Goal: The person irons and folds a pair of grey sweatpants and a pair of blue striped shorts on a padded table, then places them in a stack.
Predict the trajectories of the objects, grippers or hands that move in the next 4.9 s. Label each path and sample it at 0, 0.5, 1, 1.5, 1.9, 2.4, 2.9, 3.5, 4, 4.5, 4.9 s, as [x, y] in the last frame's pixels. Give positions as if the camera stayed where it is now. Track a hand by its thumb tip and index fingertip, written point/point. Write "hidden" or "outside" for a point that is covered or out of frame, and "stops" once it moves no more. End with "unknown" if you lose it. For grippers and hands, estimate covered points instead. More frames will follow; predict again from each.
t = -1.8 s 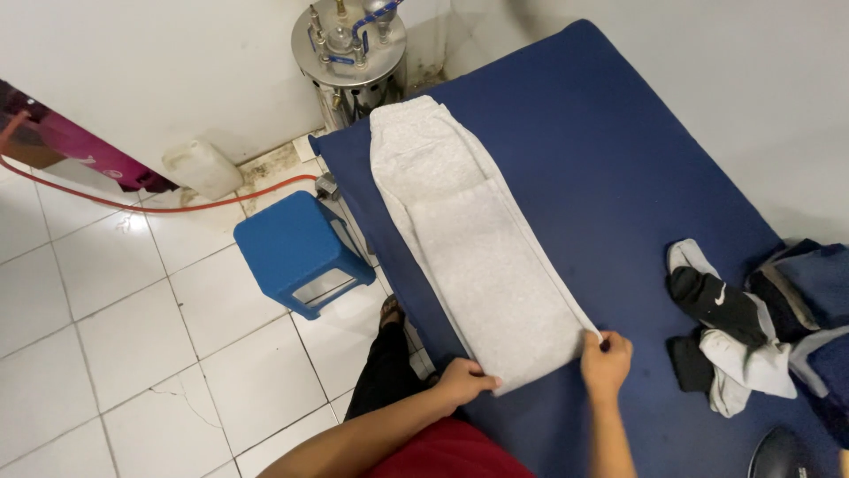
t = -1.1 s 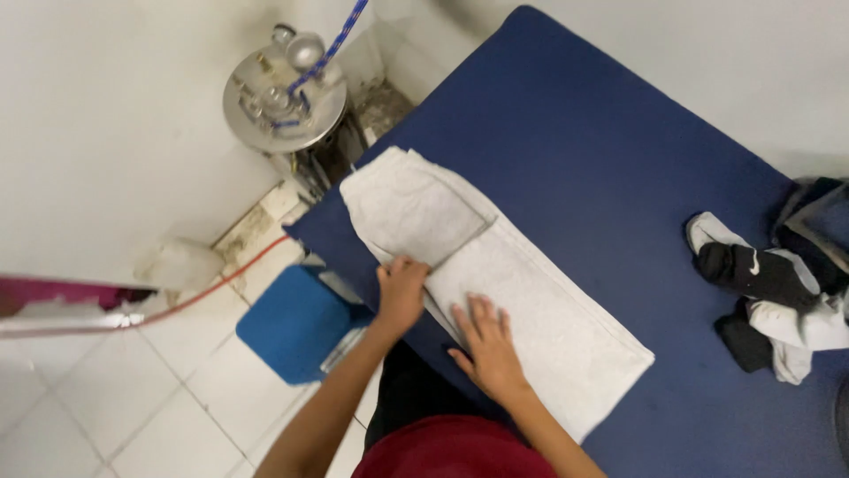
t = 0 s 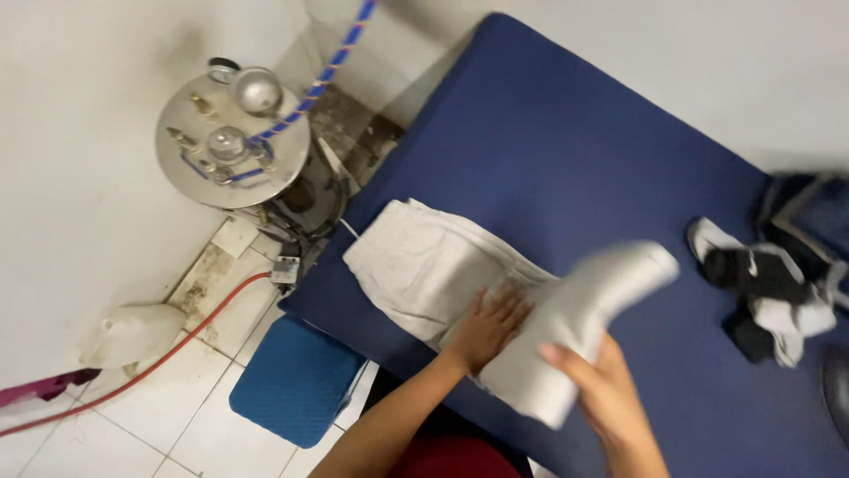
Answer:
grey sweatpants: [504, 312] [429, 280] [431, 284] [538, 311] [536, 311] [535, 310] [570, 274] [549, 307] [542, 308] [535, 310] [529, 313]
left hand: [516, 331]/[527, 301] [426, 365]/[432, 343] [416, 308]/[402, 271] [482, 308]/[478, 260] [493, 310]/[499, 270] [514, 253]/[512, 226] [520, 350]/[567, 343] [517, 302]/[548, 278] [530, 322]/[551, 290] [524, 333]/[546, 311] [511, 240]/[504, 219]
right hand: [545, 347]/[554, 314] [408, 256]/[412, 234] [445, 271]/[456, 235] [558, 339]/[579, 356] [508, 244]/[523, 212] [546, 197]/[554, 190] [624, 135]/[632, 118] [643, 269]/[624, 252] [545, 224]/[550, 227] [521, 304]/[521, 309] [598, 277]/[598, 266]

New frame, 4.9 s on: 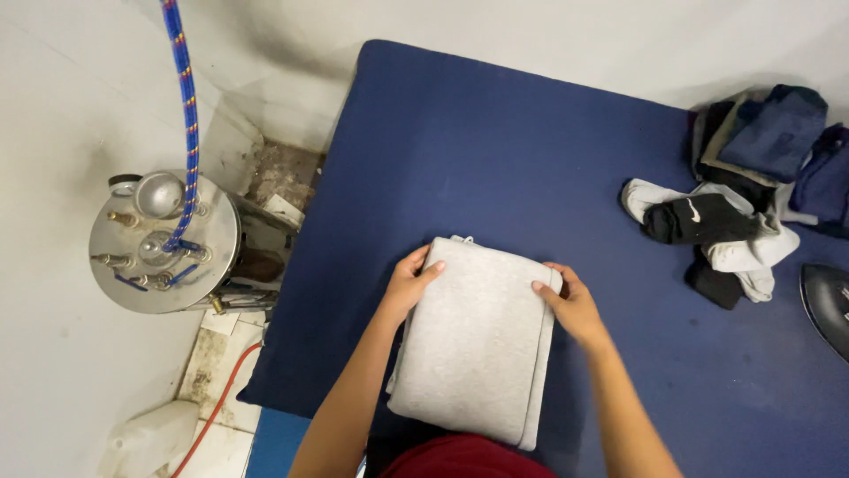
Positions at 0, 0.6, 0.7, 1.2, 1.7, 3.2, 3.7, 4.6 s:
grey sweatpants: [475, 340] [478, 341] [476, 339] [460, 216] [411, 116] [402, 130] stops
folded slate-blue underwear: [779, 133] [779, 133] [779, 133] [779, 133] [779, 133] [476, 72] [435, 79] [445, 75]
folded black underwear: hidden hidden hidden hidden hidden [773, 128] [773, 128] [537, 56]
left hand: [447, 265]/[439, 243] [428, 329]/[407, 298] [423, 339]/[398, 315] [404, 217]/[395, 189] [365, 112]/[353, 111] [420, 98]/[419, 90] [470, 87]/[472, 54] [422, 114]/[415, 81]
right hand: [538, 280]/[539, 265] [476, 292]/[493, 256] [503, 316]/[530, 288] [507, 208]/[500, 205] [455, 128]/[474, 125] [489, 67]/[502, 68] [557, 101]/[574, 89] [548, 62]/[575, 60]

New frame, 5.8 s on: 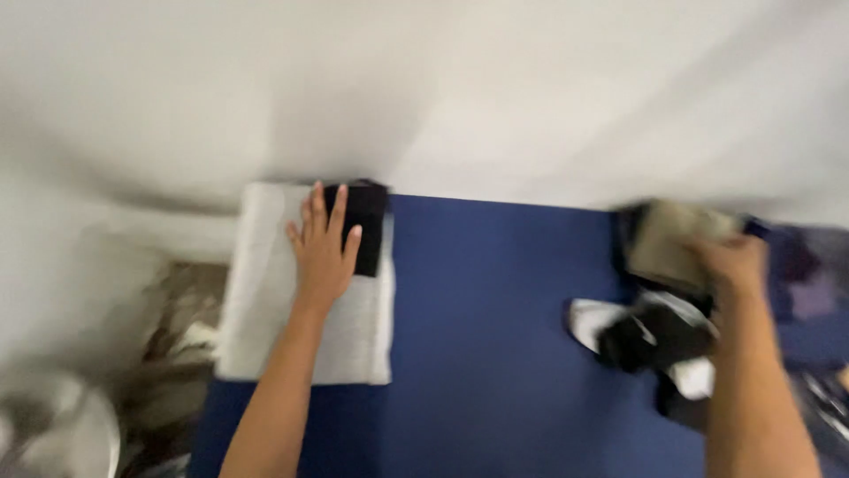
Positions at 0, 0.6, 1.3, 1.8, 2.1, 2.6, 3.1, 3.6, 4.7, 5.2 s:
folded khaki underwear: [677, 246] [274, 227] [273, 229] [278, 225] stops
black underwear with blue waistband: hidden [665, 249] [665, 249] [669, 256] [670, 255] [345, 324] [344, 331] [348, 333] hidden hidden
folded black underwear: hidden hidden hidden hidden hidden [660, 254] [660, 254] [663, 241] [336, 343] [339, 337]
left hand: [352, 231]/[338, 191] [230, 225]/[257, 214] [299, 224]/[293, 188] [301, 248]/[282, 212] [321, 359]/[307, 323] [323, 323]/[302, 297] [335, 327]/[309, 296] [343, 344]/[335, 301] [377, 314]/[357, 285] [378, 309]/[357, 280]
right hand: [683, 240]/[702, 248] [286, 219]/[316, 188] [652, 287]/[665, 276] [672, 253]/[706, 247] [656, 251]/[673, 243] [348, 322]/[364, 307] [646, 267]/[660, 255] [657, 244]/[675, 235] [576, 276]/[576, 268] [657, 240]/[683, 243]

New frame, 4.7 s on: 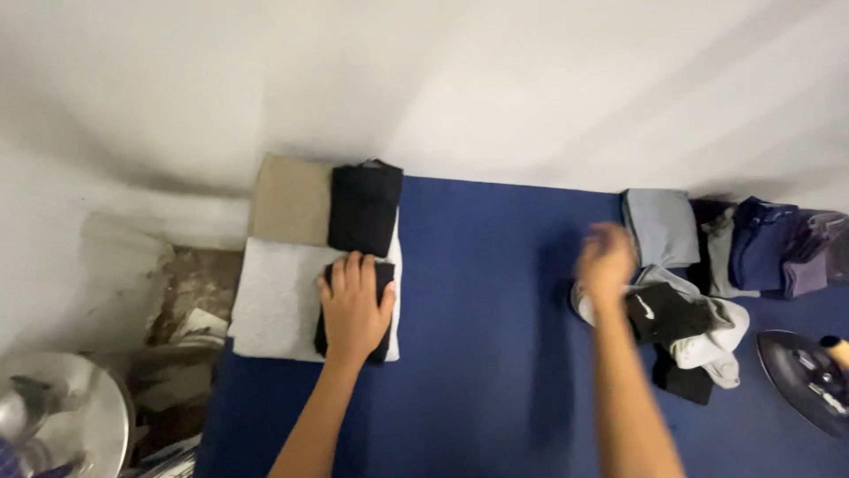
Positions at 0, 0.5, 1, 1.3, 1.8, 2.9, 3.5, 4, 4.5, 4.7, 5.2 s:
folded light blue-grey underwear: [661, 227] [664, 217] [348, 283] [280, 287] [273, 293] [276, 282] [287, 280] [283, 288] [289, 293] [291, 287] [285, 295]
folded navy underwear: [761, 244] hidden hidden hidden hidden hidden hidden hidden hidden hidden [762, 227]
left hand: [392, 283]/[372, 256] [393, 279]/[372, 251] [240, 276]/[263, 248] [279, 279]/[248, 259] [307, 280]/[291, 248] [308, 313]/[283, 267] [287, 290]/[251, 263] [308, 300]/[315, 270] [318, 289]/[311, 255] [328, 305]/[320, 258] [366, 297]/[352, 247]
right hand: [583, 247]/[582, 239] [660, 213]/[686, 216] [376, 270]/[384, 257] [340, 297]/[359, 262] [487, 317]/[494, 299] unknown

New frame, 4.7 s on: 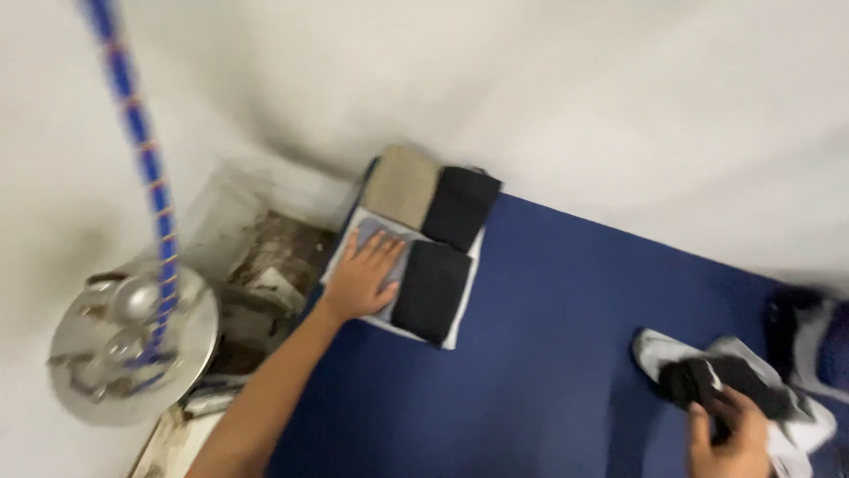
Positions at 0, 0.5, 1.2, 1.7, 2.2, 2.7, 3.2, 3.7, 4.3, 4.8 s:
folded navy underwear: hidden outside outside [668, 305] [426, 252] [402, 153] [402, 179] [412, 180] [391, 181] [396, 185]
folded grey underwear: [815, 345] [815, 345] [815, 345] hidden hidden hidden hidden hidden [819, 325] [831, 344]
left hand: [395, 289]/[400, 247] [430, 291]/[430, 244] [434, 294]/[431, 245] [463, 301]/[457, 259] [426, 261]/[412, 225] [407, 193]/[397, 137] [390, 186]/[378, 175] [393, 193]/[399, 161] [421, 185]/[423, 159] [425, 188]/[421, 160]
right hand: [697, 405]/[726, 390] [805, 348]/[839, 345] [815, 371]/[833, 374] unknown

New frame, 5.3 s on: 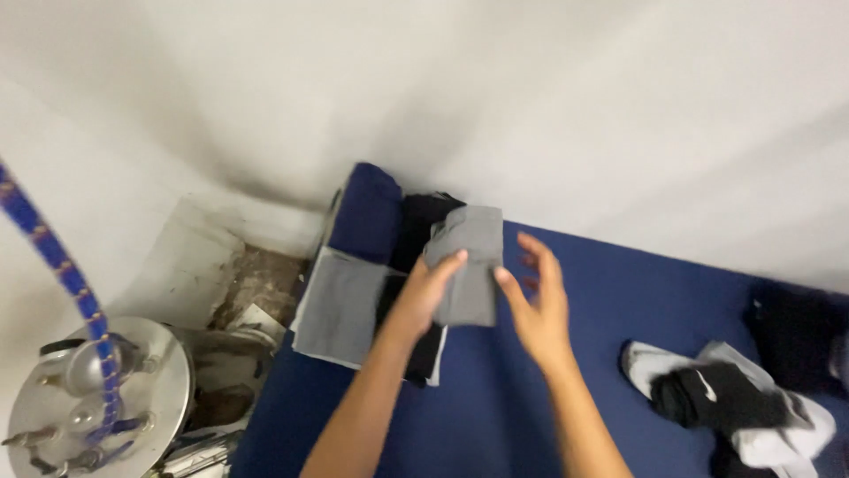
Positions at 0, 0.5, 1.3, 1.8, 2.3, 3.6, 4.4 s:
folded grey underwear: [466, 263] [429, 223] [433, 222] [430, 228] [433, 231] stops
folded purple underwear: hidden hidden hidden hidden hidden outside [414, 325]
left hand: [480, 250]/[465, 233] [421, 221]/[398, 188] [417, 253]/[401, 245] [407, 252]/[394, 268] [402, 220]/[411, 201] [499, 328]/[503, 308] [409, 347]/[385, 328]
right hand: [492, 278]/[504, 244] [444, 225]/[461, 191] [454, 227]/[461, 196] [424, 217]/[416, 196] [416, 235]/[421, 203] outside [425, 316]/[451, 267]

